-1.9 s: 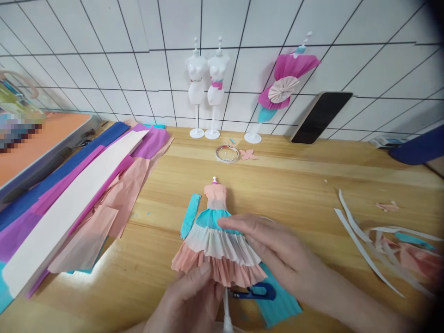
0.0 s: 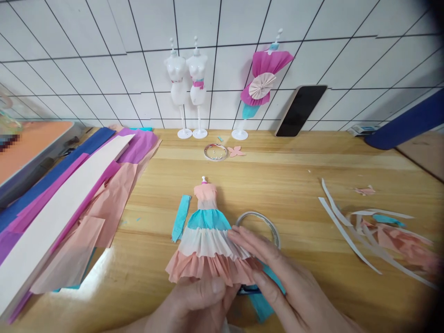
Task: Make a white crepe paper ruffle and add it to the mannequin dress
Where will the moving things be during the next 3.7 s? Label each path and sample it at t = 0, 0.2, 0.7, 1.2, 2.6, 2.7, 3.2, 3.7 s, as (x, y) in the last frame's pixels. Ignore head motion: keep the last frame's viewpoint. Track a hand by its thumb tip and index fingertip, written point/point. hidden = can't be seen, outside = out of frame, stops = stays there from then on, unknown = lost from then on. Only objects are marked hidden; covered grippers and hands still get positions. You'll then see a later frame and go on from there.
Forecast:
mannequin with tiered peach, teal and white dress: (208, 239) (208, 239) (210, 239) (211, 238) (210, 244) (206, 249) (201, 253) (186, 260)
left hand: (223, 278)/(237, 235) (218, 272)/(237, 239) (221, 277)/(237, 247) (240, 281)/(250, 238) outside/(203, 297) (188, 332)/(201, 309) (183, 323)/(191, 310) (158, 290)/(176, 275)
right hand: (255, 271)/(237, 233) (255, 274)/(237, 235) (261, 283)/(244, 237) (255, 266)/(242, 228) (269, 241)/(258, 222) (269, 255)/(256, 245) (255, 283)/(228, 269) (197, 273)/(176, 224)

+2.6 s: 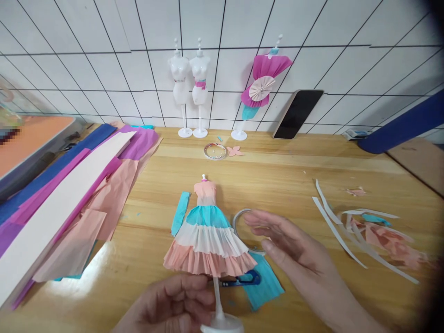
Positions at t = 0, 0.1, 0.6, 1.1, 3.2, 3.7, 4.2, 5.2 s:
mannequin with tiered peach, teal and white dress: (209, 237) (204, 242) (201, 245) (192, 248) (205, 196) (203, 192) (193, 201) (195, 200)
folded white crepe paper sheet: (64, 203) (64, 203) (64, 203) (64, 203) (64, 203) (64, 203) (64, 203) (73, 198)
left hand: (187, 317)/(202, 285) (187, 314)/(199, 296) (182, 309)/(189, 298) (159, 278)/(176, 264) unknown
right hand: (264, 234)/(254, 216) (264, 247)/(252, 237) (250, 271)/(225, 257) (197, 261)/(178, 216) (217, 261)/(203, 252) (215, 243)/(207, 249) (252, 242)/(251, 250) (248, 222)/(239, 217)

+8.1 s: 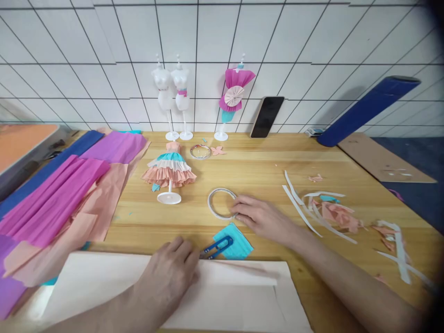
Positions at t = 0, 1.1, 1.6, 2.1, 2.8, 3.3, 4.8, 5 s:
folded white crepe paper sheet: (184, 296) (141, 269) (150, 264) (148, 263) (117, 291) (131, 283) (131, 267) (133, 265)
thin white tape roll: (223, 203) (238, 184) stops
left hand: (191, 270)/(195, 265) (158, 236)/(156, 246) (194, 232)/(194, 237) (197, 244)/(199, 236) (189, 281)/(201, 257) (205, 261)/(209, 243) (189, 235)/(197, 227) (191, 235)/(200, 228)
right hand: (238, 214)/(229, 216) (251, 197)/(241, 198) (244, 211)/(239, 215) (246, 212)/(239, 216) (240, 238)/(231, 243) (264, 201)/(254, 199) (222, 261)/(206, 260) (219, 264)/(207, 265)

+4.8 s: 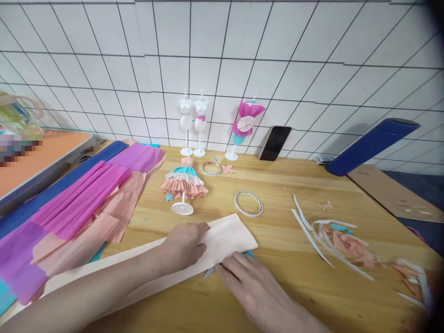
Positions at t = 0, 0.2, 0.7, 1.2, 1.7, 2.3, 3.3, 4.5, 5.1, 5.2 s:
folded white crepe paper sheet: (149, 266) (152, 265) (163, 264) (161, 264) (145, 267) (143, 274) (150, 264) (149, 264) (147, 275) (147, 276)
blue thread snips: (209, 272) (209, 272) (209, 272) (209, 272) hidden hidden (215, 269) (262, 291) (259, 278) (262, 269)
left hand: (200, 246)/(208, 240) (202, 246)/(211, 241) (209, 240)/(209, 239) (217, 230)/(213, 247) (214, 259)/(219, 239) (214, 269)/(217, 271) (218, 237)/(207, 244) (213, 265)/(218, 269) (173, 290)/(183, 300) (172, 284)/(182, 294)
right hand: (232, 278)/(216, 275) (228, 281)/(216, 281) (254, 256)/(236, 252) (254, 232)/(244, 231) (250, 256)/(237, 241) (242, 262)/(233, 264) (225, 269)/(218, 266) (255, 284)/(238, 244) (262, 273)/(237, 252) (256, 268)/(239, 255)

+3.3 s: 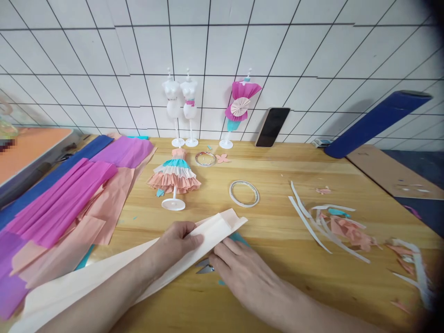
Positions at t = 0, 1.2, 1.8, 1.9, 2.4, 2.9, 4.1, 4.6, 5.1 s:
folded white crepe paper sheet: (135, 270) (136, 268) (135, 279) (135, 281) (137, 275) (140, 266) (166, 242) (164, 255) (157, 258)
blue thread snips: (207, 266) (255, 287) (253, 273) (256, 263) (253, 219) (236, 218) (288, 264) (296, 296) (308, 299)
teal crepe paper rectangle: (238, 240) (238, 240) (238, 240) (238, 240) (238, 240) (238, 240) (272, 249) (304, 223) (304, 223)
left hand: (209, 235)/(199, 240) (206, 262)/(212, 266) (165, 290)/(175, 300) (163, 285)/(174, 294) (178, 256)/(177, 250) (185, 252)/(182, 252) (208, 245)/(203, 243) (213, 269)/(216, 280) (222, 270)/(228, 266)
right hand: (219, 264)/(211, 262) (250, 278)/(231, 238) (256, 265)/(231, 246) (250, 261)/(233, 249) (240, 225)/(236, 221) (231, 230)/(219, 209) (289, 266)/(278, 267) (271, 280)/(253, 294) (282, 299)/(269, 283)

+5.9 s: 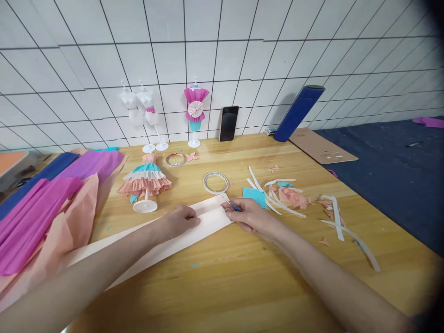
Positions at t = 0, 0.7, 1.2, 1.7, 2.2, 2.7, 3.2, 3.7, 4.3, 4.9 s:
folded white crepe paper sheet: (142, 245) (133, 246) (135, 242) (140, 254) (139, 260) (140, 264) (146, 272) (146, 280) (153, 275) (132, 236)
blue thread snips: (234, 206) (230, 216) (223, 203) (242, 221) (238, 226) (245, 220) (253, 249) (254, 258) (244, 256) (215, 238)
left hand: (198, 220)/(190, 228) (186, 241)/(187, 230) (174, 234)/(176, 236) (166, 266)/(160, 265) (179, 255)/(186, 247) (194, 265)/(195, 257) (183, 306)/(194, 277) (191, 315)/(202, 279) (175, 239)/(175, 235) (155, 206)/(159, 201)
right hand: (225, 214)/(222, 212) (227, 217)/(215, 214) (216, 207)/(216, 212) (233, 228)/(231, 229) (234, 232)/(229, 228) (237, 224)/(235, 223) (247, 258)/(233, 246) (248, 268)/(233, 249) (243, 260)/(247, 264) (216, 246)/(220, 249)

